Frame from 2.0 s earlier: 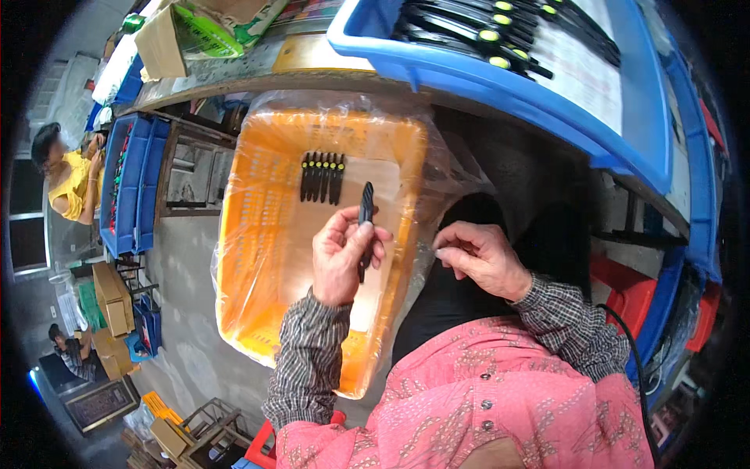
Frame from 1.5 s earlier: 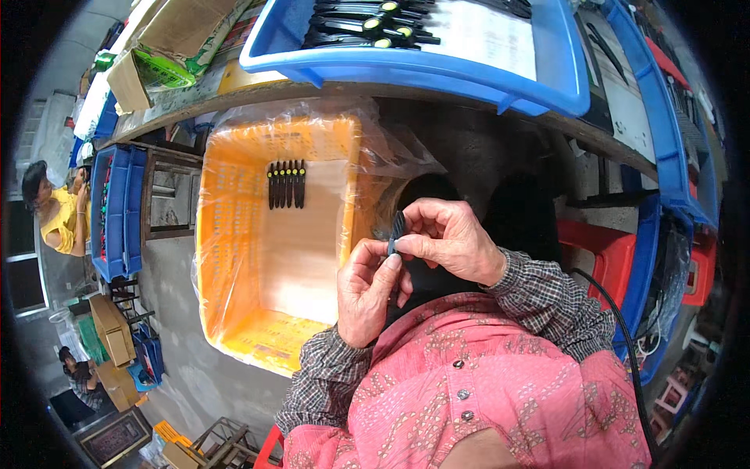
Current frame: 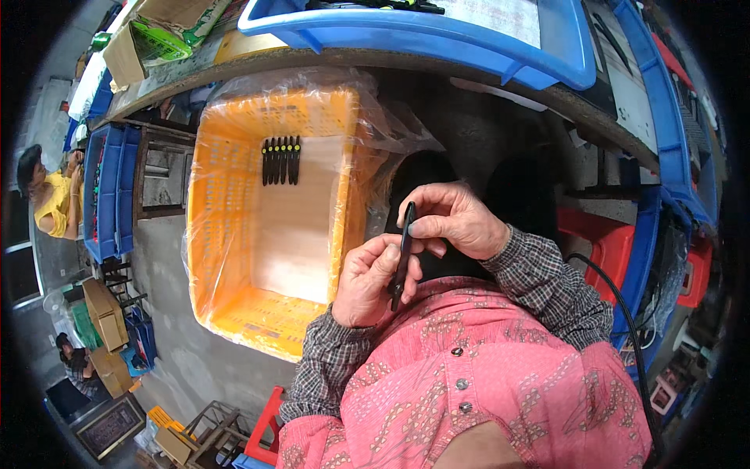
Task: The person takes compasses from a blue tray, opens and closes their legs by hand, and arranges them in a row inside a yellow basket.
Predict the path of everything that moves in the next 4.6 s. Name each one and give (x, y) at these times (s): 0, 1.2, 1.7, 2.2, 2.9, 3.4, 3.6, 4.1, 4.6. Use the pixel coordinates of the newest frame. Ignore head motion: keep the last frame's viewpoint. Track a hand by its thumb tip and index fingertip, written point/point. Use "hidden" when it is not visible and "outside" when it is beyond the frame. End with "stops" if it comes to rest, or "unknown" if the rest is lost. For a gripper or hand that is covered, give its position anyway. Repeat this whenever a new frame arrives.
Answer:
black compass with yellow-green hinge: (403, 256) (394, 255) (388, 250) (391, 248) (392, 246) (390, 243) (392, 246) (393, 243) (381, 242)
left hand: (396, 248)/(411, 249) (385, 243)/(385, 242) (396, 249)/(391, 243) (402, 253)/(397, 248) (405, 252)/(396, 249) (404, 249)/(396, 244) (404, 251)/(398, 244) (407, 250)/(402, 244) (403, 244)/(394, 236)
right hand: (411, 227)/(405, 222) (403, 234)/(418, 237) (397, 230)/(399, 229) (400, 227)/(415, 231) (403, 223)/(413, 230) (401, 217)/(411, 226) (404, 220)/(412, 227) (403, 219)/(412, 226) (397, 230)/(399, 223)

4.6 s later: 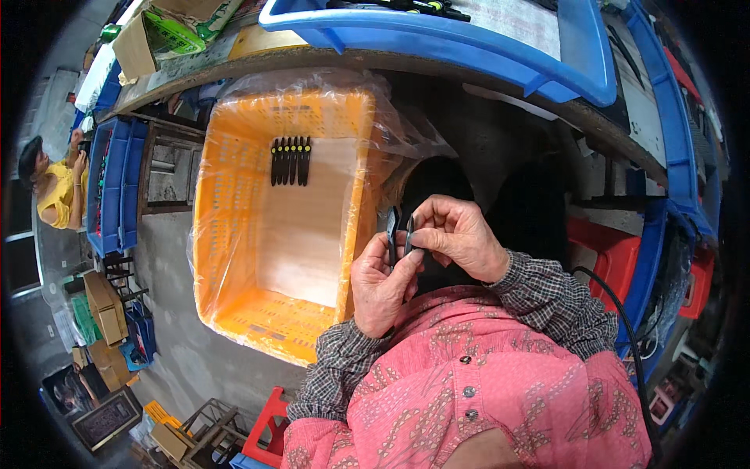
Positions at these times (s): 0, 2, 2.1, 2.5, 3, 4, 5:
black compass with yellow-green hinge: (396, 249) (308, 167) (310, 167) (317, 161) stops
left hand: (418, 252)/(409, 242) (316, 189)/(306, 183) (317, 187)/(308, 181) (323, 179)/(312, 174) (322, 174)/(312, 168) (313, 161)/(299, 153) outside
right hand: (414, 237)/(415, 230) (394, 220)/(393, 215) (394, 219)/(393, 214) (397, 214)/(394, 211) (395, 214)/(394, 211) (393, 215)/(390, 213) (410, 206)/(411, 204)

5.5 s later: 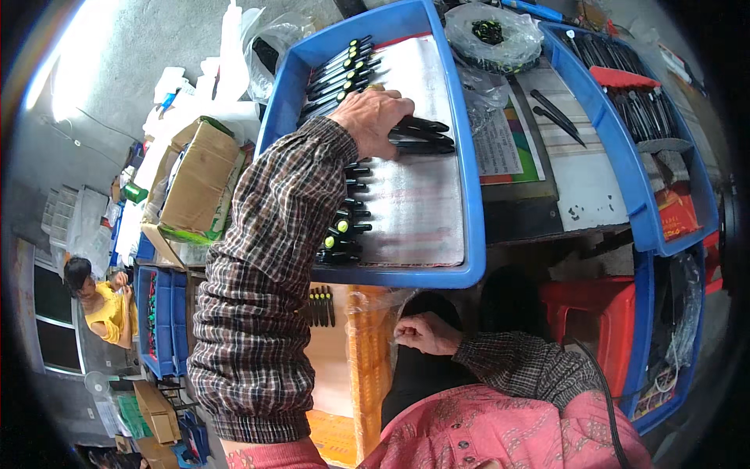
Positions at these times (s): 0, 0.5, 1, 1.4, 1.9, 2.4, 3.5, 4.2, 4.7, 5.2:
black compass with yellow-green hinge: (410, 122) (403, 141) (259, 183) (280, 371) (318, 351) (335, 346) (343, 343) (341, 303) stops
black compass with yellow-green hinge: (412, 134) (403, 145) (267, 176) (291, 357) (326, 347) (342, 343) (350, 341) hidden hidden hidden
black compass with yellow-green hinge: (412, 147) (403, 150) (273, 174) (300, 352) (331, 342) (346, 337) hidden hidden hidden hidden
left hand: (390, 152)/(402, 117) (388, 154)/(392, 135) (279, 196)/(259, 177) (302, 360)/(302, 358) (330, 343)/(329, 343) (347, 338)/(346, 339) (344, 349)/(341, 346) (347, 315)/(337, 317) (349, 311)/(338, 311) (344, 311)/(332, 309)
right hand: (397, 341)/(401, 335) (398, 339)/(402, 333) (400, 337)/(403, 332) (385, 361)/(381, 355) (388, 363)/(389, 358) (391, 352)/(391, 350) stops

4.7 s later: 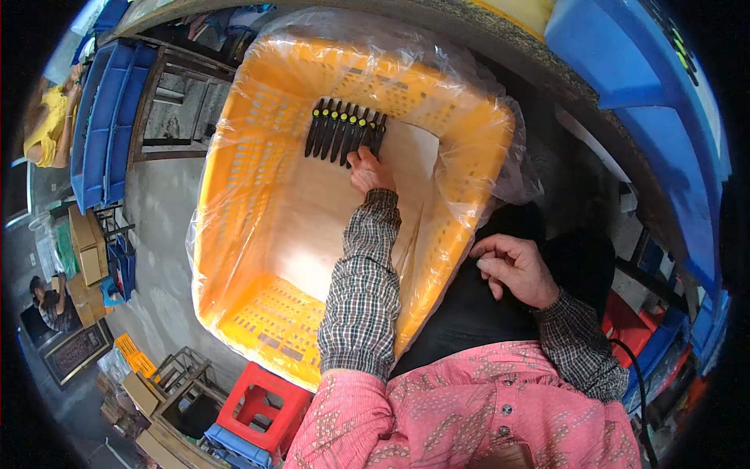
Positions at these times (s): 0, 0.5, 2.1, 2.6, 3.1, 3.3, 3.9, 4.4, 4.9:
black compass with yellow-green hinge: hidden hidden (356, 203) (363, 209) (356, 210) (367, 177) (386, 153) (384, 144) (384, 143)
black compass with yellow-green hinge: hidden hidden (363, 207) (358, 210) (352, 208) (361, 179) hidden hidden hidden
left hand: (381, 159)/(366, 152) (375, 155)/(360, 146) (360, 207)/(357, 202) (343, 212)/(353, 201) (344, 218)/(344, 211) (368, 193)/(357, 189) (381, 166)/(368, 163) (380, 156)/(369, 156) (380, 162)/(373, 152)

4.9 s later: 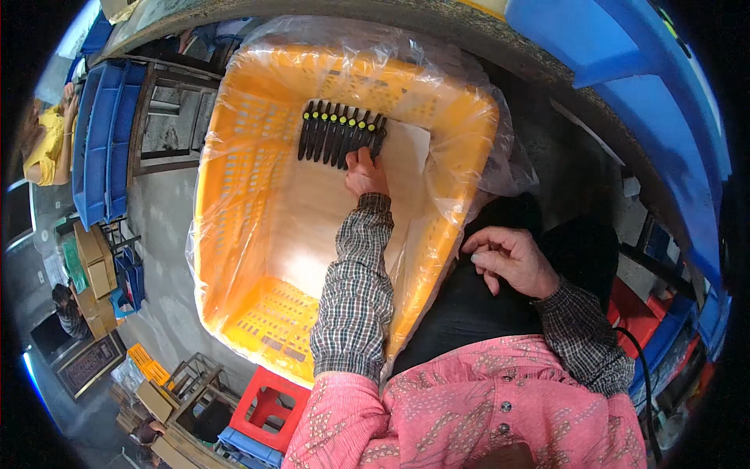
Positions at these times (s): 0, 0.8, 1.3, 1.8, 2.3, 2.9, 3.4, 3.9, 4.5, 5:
black compass with yellow-green hinge: hidden (383, 146) (383, 140) (368, 153) (371, 167) (389, 159) (391, 143) (389, 140) (388, 142) (386, 146)
left hand: (375, 160)/(367, 150) (378, 161)/(369, 151) (378, 154)/(371, 148) (374, 152)/(365, 147) (371, 166)/(373, 164) (390, 164)/(387, 155) (389, 153)/(381, 150) (383, 153)/(379, 147) (380, 153)/(377, 147) (381, 158)/(376, 154)

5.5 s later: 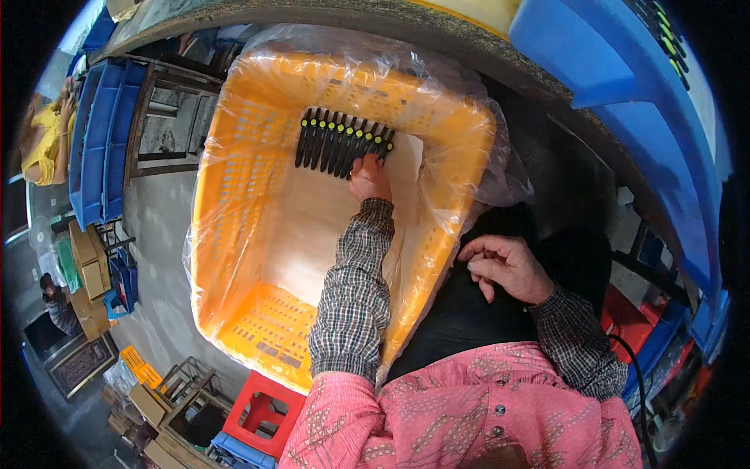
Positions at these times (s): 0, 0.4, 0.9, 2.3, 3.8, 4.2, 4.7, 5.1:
black compass with yellow-green hinge: (384, 154) (385, 154) (387, 150) (396, 170) (396, 170) (396, 170) hidden hidden
right hand: (474, 265)/(465, 261) (474, 265)/(464, 261) (474, 264)/(465, 261) (468, 261)/(457, 258) (594, 395)/(629, 383) (656, 93)/(658, 41) (625, 85)/(621, 31) (623, 77)/(627, 35)

